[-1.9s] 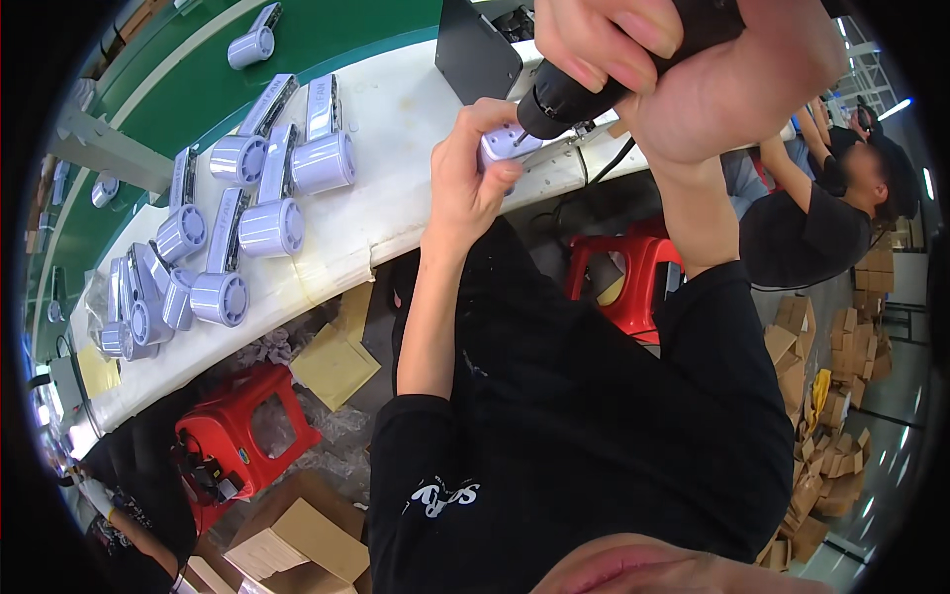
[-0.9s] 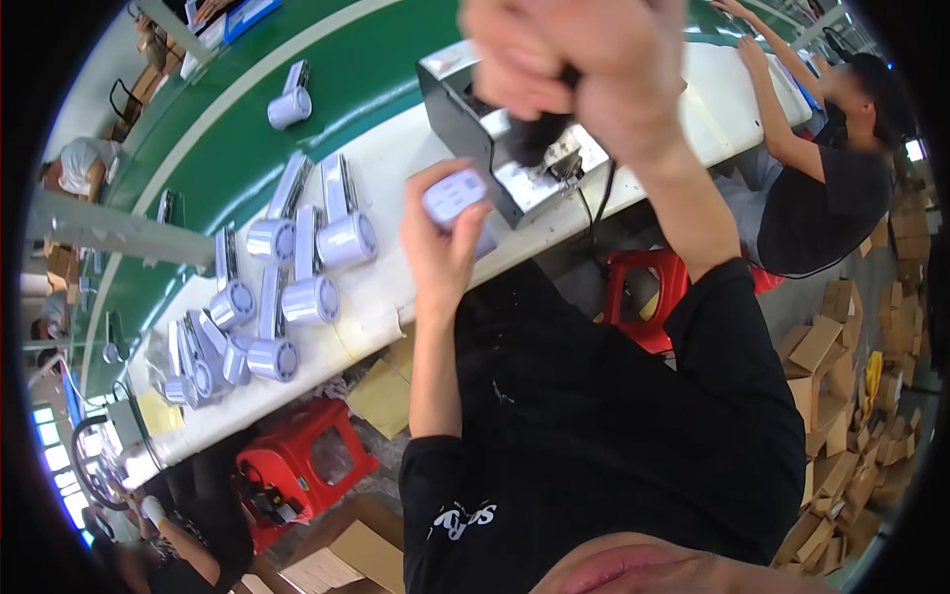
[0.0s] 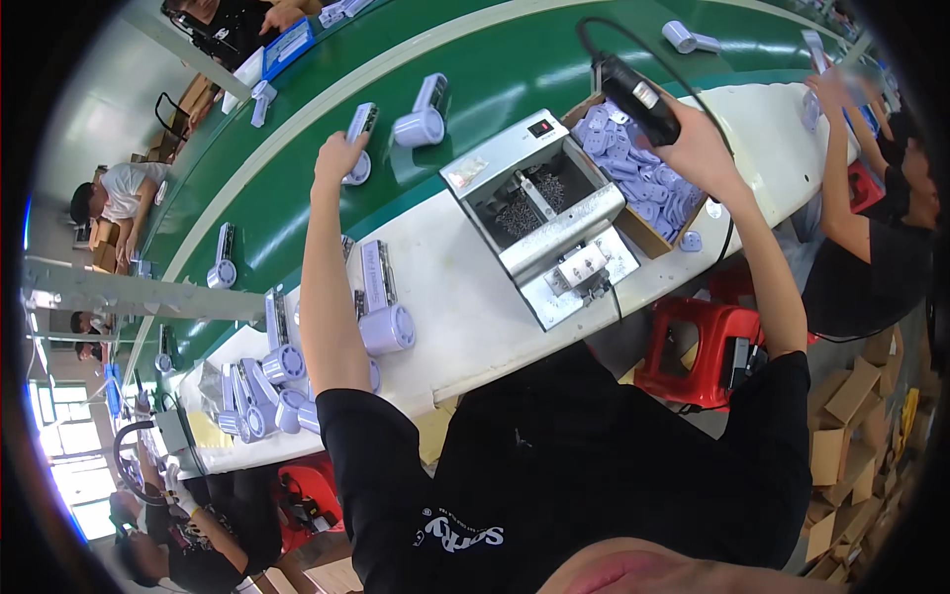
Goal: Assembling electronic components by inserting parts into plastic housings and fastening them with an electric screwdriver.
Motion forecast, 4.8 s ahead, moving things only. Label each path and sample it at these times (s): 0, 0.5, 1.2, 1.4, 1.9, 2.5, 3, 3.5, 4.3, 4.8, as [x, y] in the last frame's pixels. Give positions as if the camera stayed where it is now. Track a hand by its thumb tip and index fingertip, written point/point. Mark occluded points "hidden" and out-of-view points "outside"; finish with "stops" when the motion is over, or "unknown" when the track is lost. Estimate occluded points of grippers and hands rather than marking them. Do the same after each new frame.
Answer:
black electric screwdriver: [638, 101] [761, 153] [630, 432] [627, 425] [691, 331] [638, 275] [586, 390] [420, 419] [434, 382] [474, 371]
lavender handheld fan housing: [358, 146] [308, 310] [451, 520] [461, 506] [483, 477] [488, 412] [471, 412] [464, 400] [466, 397] [474, 405]
lavender plastic end cap: hidden [608, 200] [495, 421] [495, 421] [490, 384] [480, 347] [484, 340] [496, 320] [495, 324] [494, 337]
left hand: [360, 139]/[334, 143] [376, 251]/[340, 208] [471, 497]/[501, 357] [490, 492]/[501, 350] [492, 412]/[505, 315] [487, 375]/[486, 313] [499, 372]/[493, 308] [516, 334]/[495, 302] [518, 338]/[493, 306] [511, 355]/[493, 309]
right hand: [639, 150]/[646, 114] [628, 216]/[640, 179] [539, 415]/[544, 397] [547, 419]/[559, 416] [590, 387]/[601, 347] [635, 221]/[628, 211] [790, 539]/[638, 381] [271, 451]/[396, 375] [370, 346]/[402, 344] [575, 342]/[461, 330]

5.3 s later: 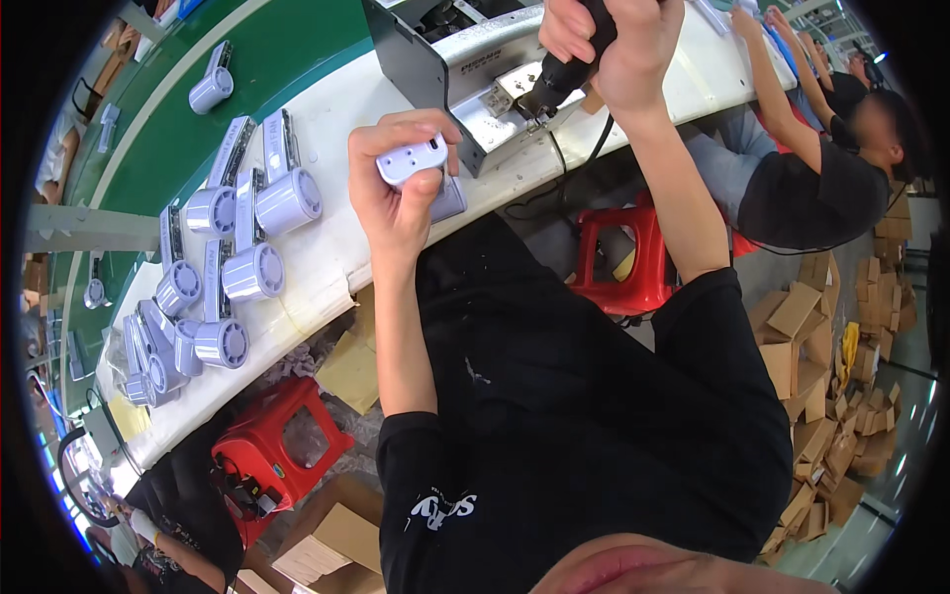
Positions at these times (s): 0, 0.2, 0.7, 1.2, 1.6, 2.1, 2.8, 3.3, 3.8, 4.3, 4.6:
black electric screwdriver: [586, 37] [593, 38] [562, 14] [458, 35] [444, 43] [401, 52] [373, 41] hidden hidden hidden outside
lavender handheld fan housing: [430, 181] [428, 181] [440, 174] [452, 166] [450, 166] [452, 167] [445, 178] [427, 198] [419, 189] [414, 189] [351, 169]
lavender plastic end cap: [411, 159] [409, 158] [418, 155] [428, 151] [428, 150] [430, 152] [426, 166] [406, 183] [403, 172] [398, 171] [334, 124]
left hand: [434, 178]/[418, 128] [433, 181]/[416, 129] [446, 174]/[424, 128] [463, 165]/[429, 129] [463, 163]/[428, 129] [464, 165]/[430, 129] [453, 179]/[423, 136] [435, 197]/[399, 131] [426, 188]/[395, 136] [418, 178]/[391, 121] [354, 119]/[338, 99]

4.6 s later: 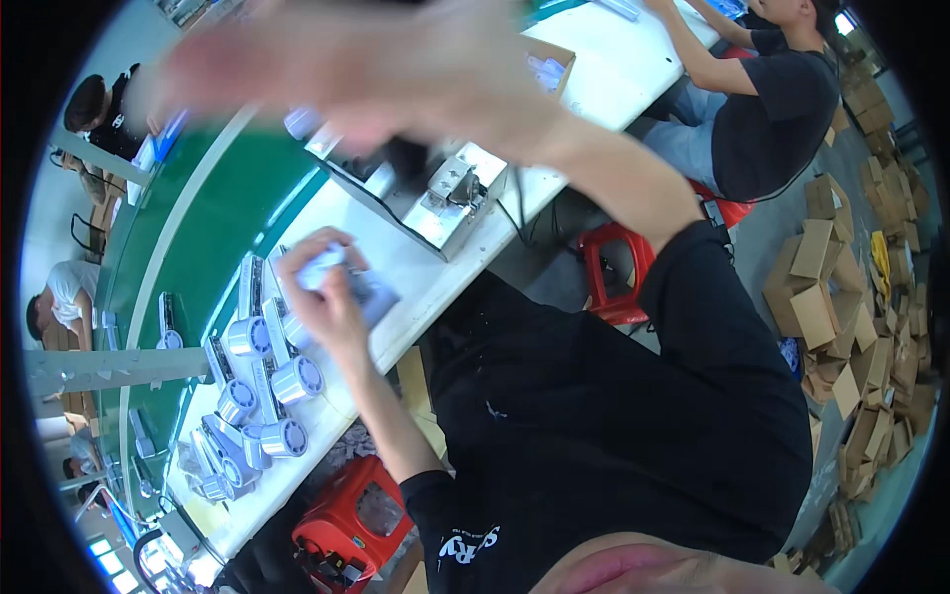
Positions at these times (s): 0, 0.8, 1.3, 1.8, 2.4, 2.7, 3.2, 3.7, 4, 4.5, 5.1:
black electric screwdriver: [401, 148] [498, 95] [529, 60] [612, 29] [503, 173] [456, 207] [514, 131] [476, 124] [481, 126] [467, 134] [394, 195]
lavender handheld fan housing: [349, 285] [306, 148] [306, 148] [306, 148] [306, 148] [306, 148] [306, 148] [306, 148] hidden hidden hidden
lavender handheld fan housing: [301, 122] [301, 122] outside [264, 144] [439, 264] [426, 259] [415, 270] [417, 263] [418, 261] [425, 263] [430, 249]
lavender plastic end cap: hidden hidden hidden hidden [436, 273] [431, 281] [384, 282] [385, 270] [380, 265] [384, 269] [396, 255]
left hand: [332, 264]/[318, 244] [290, 112]/[276, 125] [322, 77]/[325, 89] [292, 133]/[293, 94] [452, 307]/[413, 238] [475, 301]/[397, 242] [379, 291]/[363, 239] [408, 283]/[380, 246] [400, 276]/[376, 242] [407, 280]/[379, 246] [417, 264]/[392, 235]
right hand: [172, 106]/[263, 42] [521, 119]/[520, 86] [519, 102]/[531, 73] [526, 84]/[558, 44] [464, 292]/[445, 227] [459, 310]/[436, 215] [452, 240]/[455, 174] [449, 68]/[437, 65] [478, 33]/[458, 46] [461, 70]/[443, 92] outside/[322, 93]

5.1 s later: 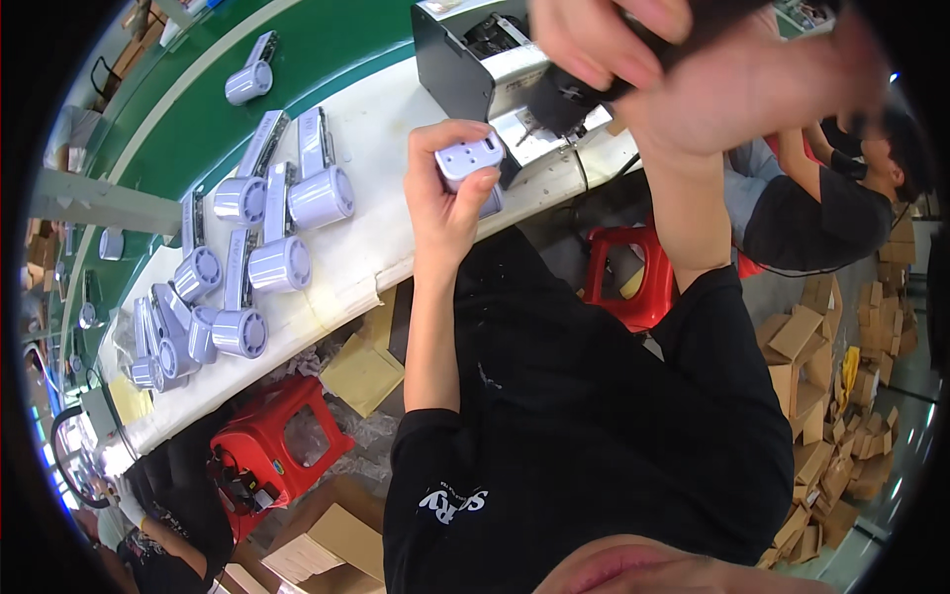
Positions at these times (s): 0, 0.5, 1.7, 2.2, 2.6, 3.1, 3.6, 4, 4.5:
black electric screwdriver: [638, 52] [499, 32] [536, 43] [658, 62] [621, 61] [653, 51] [547, 37] [515, 43] outside
lavender handheld fan housing: [475, 175] [477, 175] [475, 177] [474, 184] [472, 180] [475, 174] [477, 174] [475, 174] [459, 197]
lavender plastic end cap: [469, 154] [474, 156] [472, 160] [469, 169] [464, 163] [469, 153] [474, 156] [472, 157] [444, 177]
left hand: [496, 171]/[467, 134] [505, 170]/[470, 135] [504, 188]/[454, 117] [496, 193]/[465, 144] [490, 187]/[460, 140] [503, 171]/[465, 134] [507, 166]/[467, 137] [509, 172]/[466, 139] [473, 180]/[429, 140]

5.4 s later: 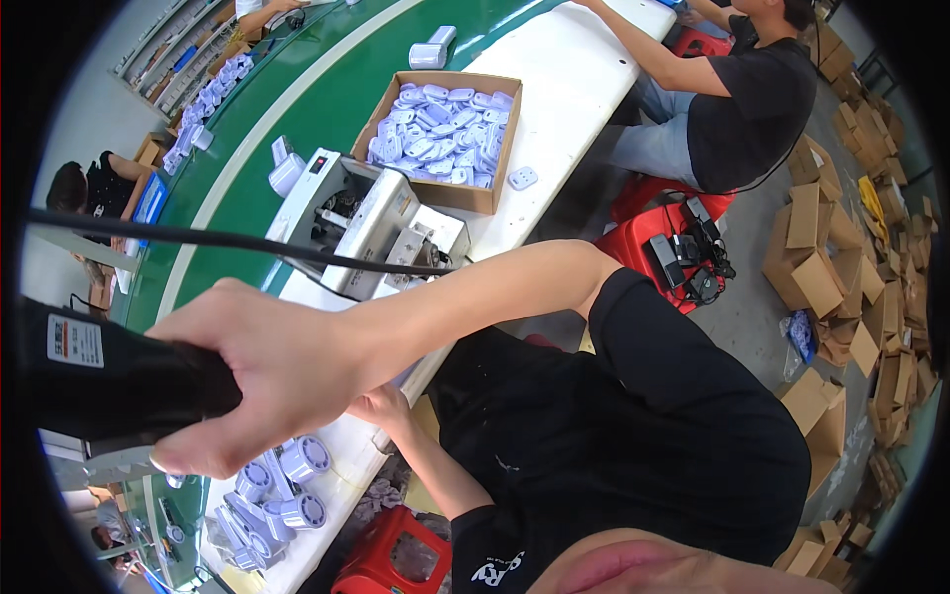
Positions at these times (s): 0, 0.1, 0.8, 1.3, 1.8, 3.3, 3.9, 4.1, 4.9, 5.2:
black electric screwdriver: [126, 379] [120, 378] [289, 9] [434, 118] [415, 129] [410, 245] [366, 313] [374, 289] [395, 212] [409, 214]
lavender handheld fan housing: [384, 438] [381, 433] [272, 362] [257, 220] [257, 220] [257, 220] [257, 220] [257, 220] hidden hidden
lavender handheld fan housing: [285, 168] [285, 168] [285, 168] [285, 168] [301, 136] [385, 378] [405, 381] [408, 372] [393, 351] [389, 349]
lavender plastic end cap: hidden hidden hidden hidden hidden [431, 359] [424, 383] [426, 366] [372, 352] [368, 350]
left hand: [351, 374]/[305, 355] [353, 380]/[304, 361] [231, 358]/[220, 347] [256, 197]/[238, 206] [318, 124]/[305, 116] [414, 370]/[356, 351] [486, 396]/[377, 340] [483, 380]/[378, 322] [395, 364]/[369, 324] [392, 365]/[366, 323]
right hand: [185, 469]/[198, 426] [182, 459]/[202, 425] [257, 95]/[287, 102] [478, 131]/[463, 109] [465, 133]/[450, 114] [425, 369]/[424, 339] [420, 390]/[392, 337] [426, 379]/[404, 332] [379, 161]/[366, 185] [455, 115]/[379, 192]

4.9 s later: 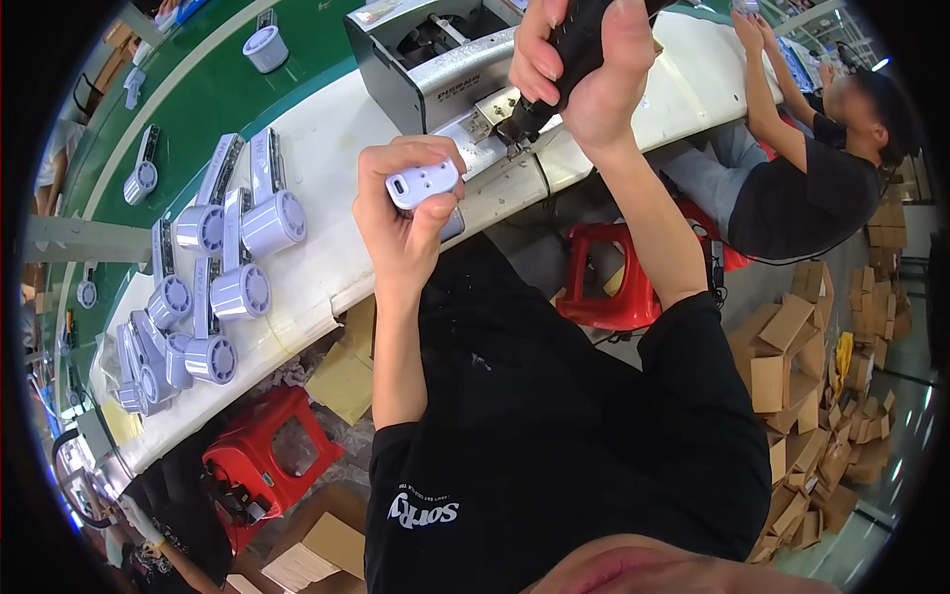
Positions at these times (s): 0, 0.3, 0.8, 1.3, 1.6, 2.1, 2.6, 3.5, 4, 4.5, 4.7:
black electric screwdriver: [579, 48] [634, 51] [481, 10] [468, 37] [461, 41] [468, 34] [456, 40] [608, 57] [497, 47] [465, 30] [463, 37]
lavender handheld fan housing: [432, 200] [426, 197] [438, 190] [436, 187] [437, 187] [437, 188] [435, 185] [430, 189] [433, 185] stops
lavender plastic end cap: [422, 183] [416, 179] [435, 173] [434, 176] [434, 177] [434, 178] [432, 172] [422, 173] [431, 170] stops
left hand: [455, 206]/[427, 153] [447, 207]/[424, 150] [464, 190]/[436, 146] [475, 198]/[434, 148] [474, 202]/[431, 154] [471, 197]/[431, 157] [467, 193]/[431, 149] [460, 185]/[423, 151] [472, 185]/[432, 152] stops
right hand: outside/[547, 10] [774, 29]/[608, 12] unknown

